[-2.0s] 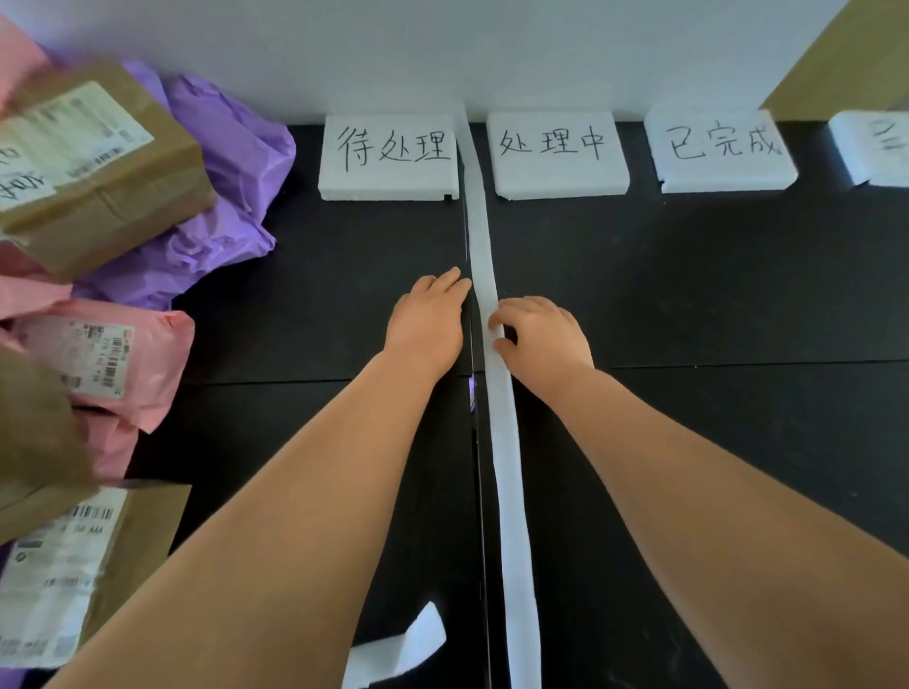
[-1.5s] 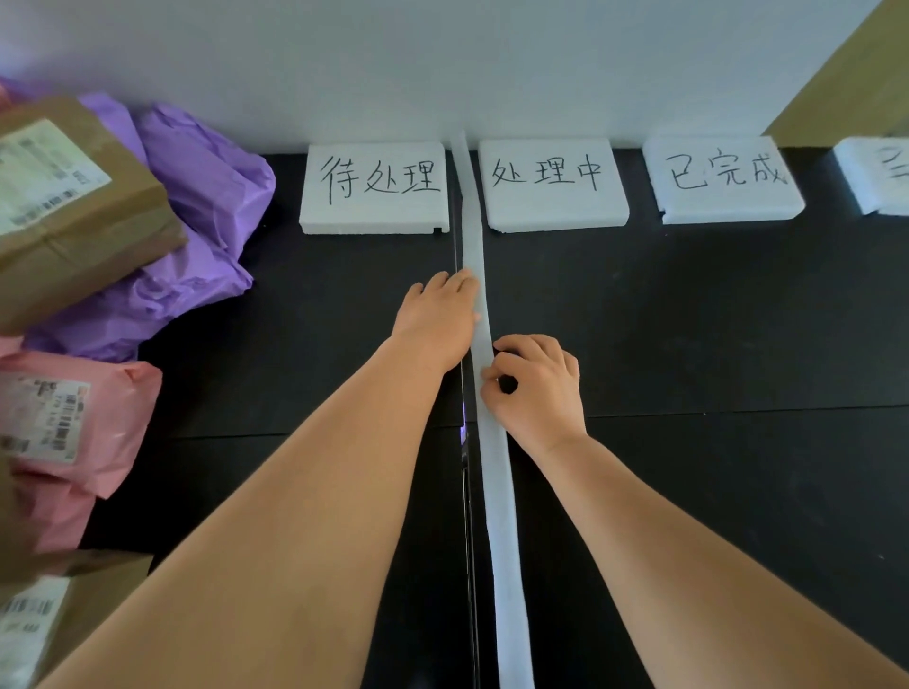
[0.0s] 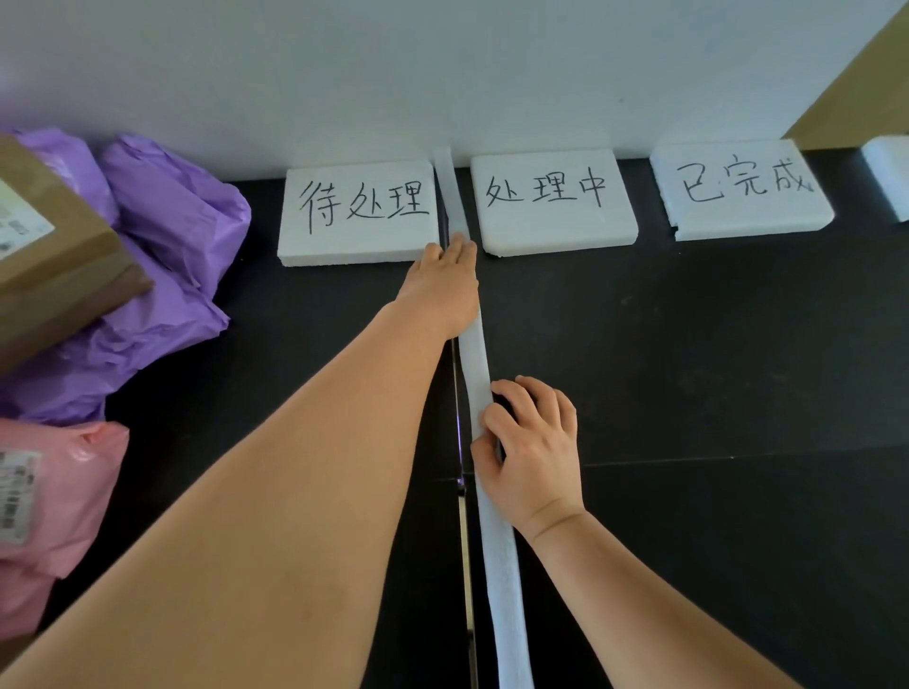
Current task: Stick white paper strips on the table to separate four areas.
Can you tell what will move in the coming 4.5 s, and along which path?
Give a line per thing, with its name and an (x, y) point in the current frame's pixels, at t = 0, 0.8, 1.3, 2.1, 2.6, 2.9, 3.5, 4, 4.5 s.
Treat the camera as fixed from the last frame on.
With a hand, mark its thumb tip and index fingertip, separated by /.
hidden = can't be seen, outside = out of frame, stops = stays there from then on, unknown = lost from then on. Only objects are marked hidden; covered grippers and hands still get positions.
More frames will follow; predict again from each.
white paper strip: (489, 462) (494, 513) stops
left hand: (464, 278)/(467, 235) (408, 482)/(400, 437) outside outside outside outside outside unknown
right hand: (490, 428)/(485, 429) (509, 491)/(507, 431) outside/(376, 647) outside outside outside outside outside outside

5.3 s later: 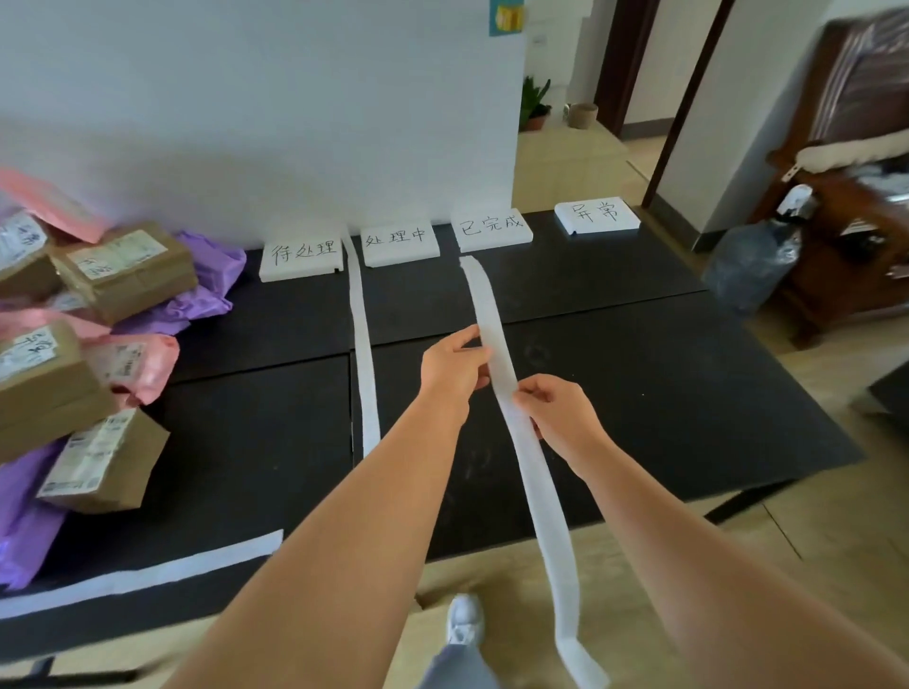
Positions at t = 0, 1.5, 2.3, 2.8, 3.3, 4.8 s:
white paper strip with a bent end: (518, 423) (486, 333) (482, 335) (479, 333) (479, 331) (485, 342)
left hand: (486, 349)/(475, 326) (468, 319)/(465, 314) (460, 317)/(462, 306) (456, 296)/(453, 274) (460, 283)/(457, 269) (453, 332)/(453, 312)
right hand: (517, 393)/(512, 388) (498, 346)/(495, 337) (496, 334)/(493, 319) (478, 324)/(479, 306) (482, 322)/(479, 312) (493, 362)/(488, 339)

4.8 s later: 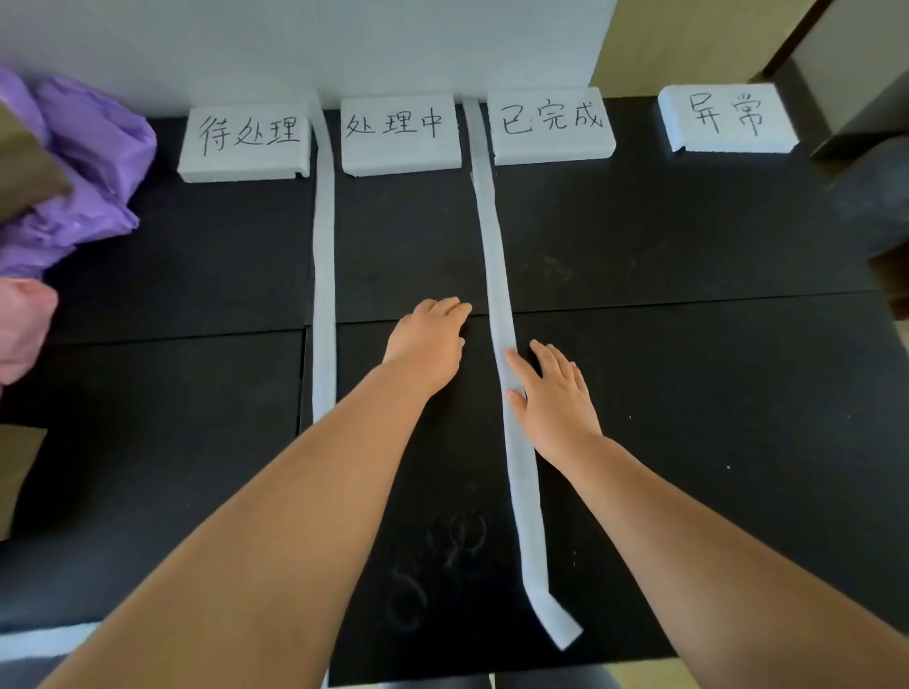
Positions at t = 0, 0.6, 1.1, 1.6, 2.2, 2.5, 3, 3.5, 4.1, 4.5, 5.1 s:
white paper strip with a bent end: (507, 355) (509, 350) (507, 354) (506, 353) (497, 329) stops
white paper strip: (36, 644) (36, 644) (36, 644) (36, 644) (36, 644) (36, 644) (36, 644) (36, 644) outside outside outside
left hand: (458, 333)/(464, 293) (483, 492)/(495, 449) (491, 572)/(506, 522) (492, 626)/(494, 569) (451, 644)/(450, 584) outside/(293, 637) outside outside outside outside outside
right hand: (513, 386)/(513, 342) (530, 508)/(520, 474) (548, 605)/(535, 536) (545, 613)/(531, 556) (549, 603)/(535, 557) (437, 620)/(414, 584) outside outside outside outside outside

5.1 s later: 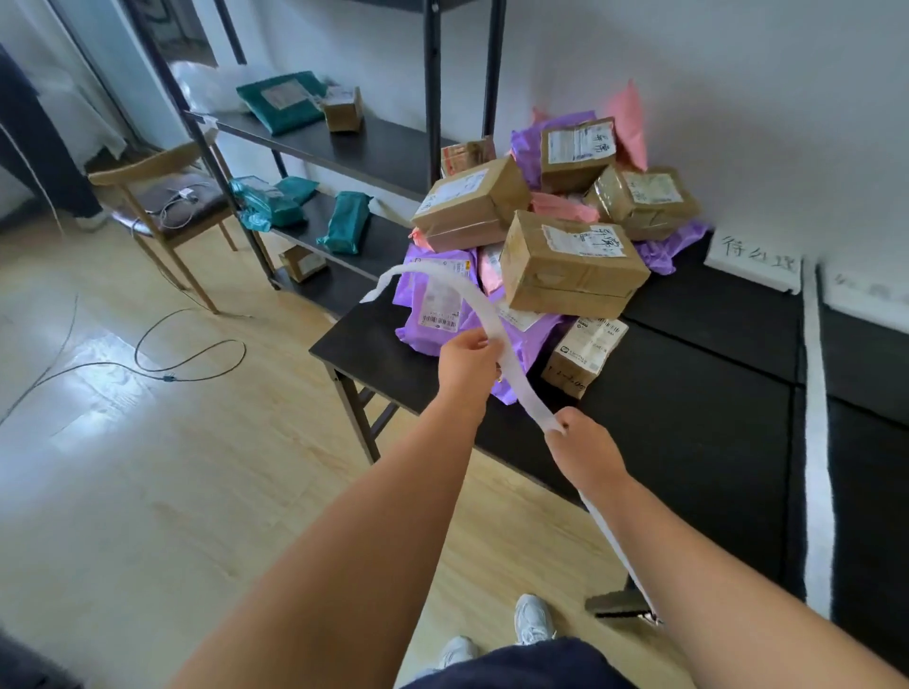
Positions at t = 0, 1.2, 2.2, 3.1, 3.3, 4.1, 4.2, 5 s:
white paper strip: (517, 381) outside outside outside outside outside outside outside
left hand: (496, 347)/(504, 339) outside outside outside outside outside outside outside
right hand: (557, 430)/(552, 438) outside outside outside outside outside outside outside

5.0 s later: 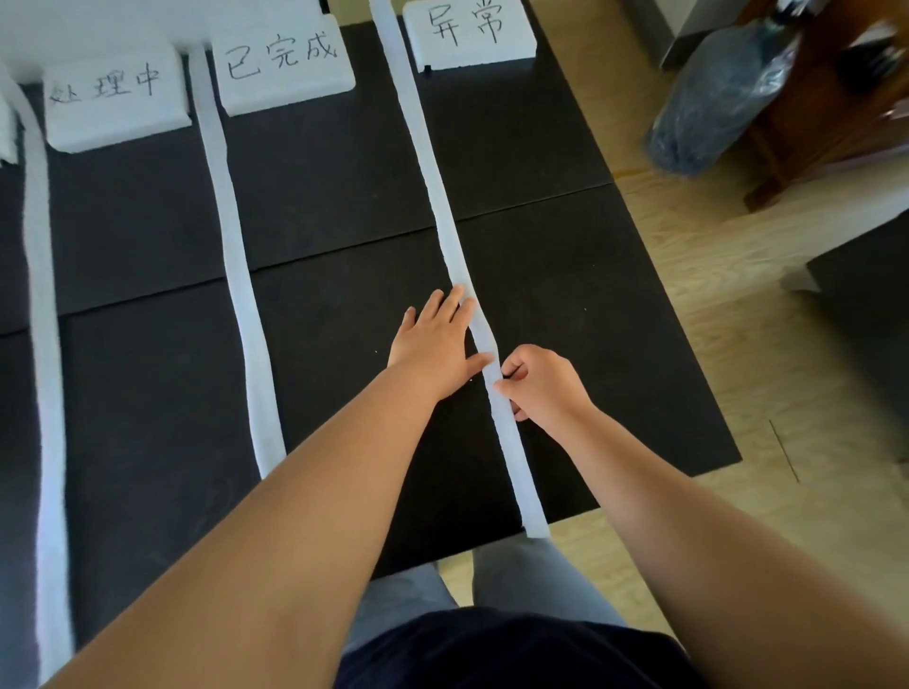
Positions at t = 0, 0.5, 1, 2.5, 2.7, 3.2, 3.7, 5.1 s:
white paper strip: (462, 281) (458, 273) (462, 269) (446, 223) (446, 220) (449, 222) (456, 232) (456, 232)
left hand: (486, 352)/(470, 291) (487, 358)/(471, 291) (441, 297)/(437, 259) (431, 176)/(425, 153) (429, 179)/(421, 150) (428, 183)/(422, 155) (422, 195)/(420, 158) outside
right hand: (498, 380)/(502, 371) (503, 407)/(514, 397) (487, 307)/(477, 274) (464, 149)/(450, 141) (431, 115)/(421, 89) (422, 110)/(406, 89) (462, 145)/(446, 90) (51, 541)/(84, 475)

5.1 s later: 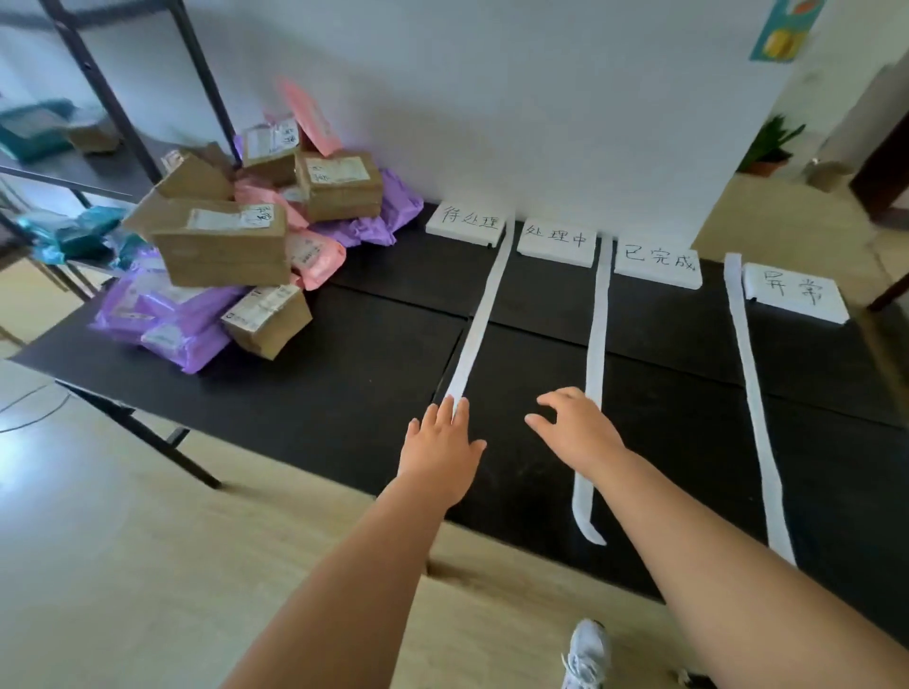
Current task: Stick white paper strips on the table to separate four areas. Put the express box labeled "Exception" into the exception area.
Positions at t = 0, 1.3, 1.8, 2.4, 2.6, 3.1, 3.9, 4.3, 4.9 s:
cardboard express box labeled 异常 (Exception): (223, 241) (223, 241) (221, 237) (229, 210) (238, 197) (246, 199) (324, 196) (373, 204) (369, 191)
left hand: (482, 434)/(462, 391) (171, 250)/(157, 220) (147, 214)/(137, 217) (157, 207)/(152, 200) (154, 178)/(143, 175) (169, 199)/(158, 185) (251, 168)/(255, 170) (310, 171)/(309, 158) (287, 136)/(298, 131)
right hand: (529, 411)/(539, 393) (253, 266)/(287, 256) (242, 225)/(279, 229) (248, 201)/(280, 206) (258, 199)/(289, 186) (248, 205)/(311, 172) (309, 214)/(345, 189) (369, 226)/(408, 181) (377, 140)/(421, 106)

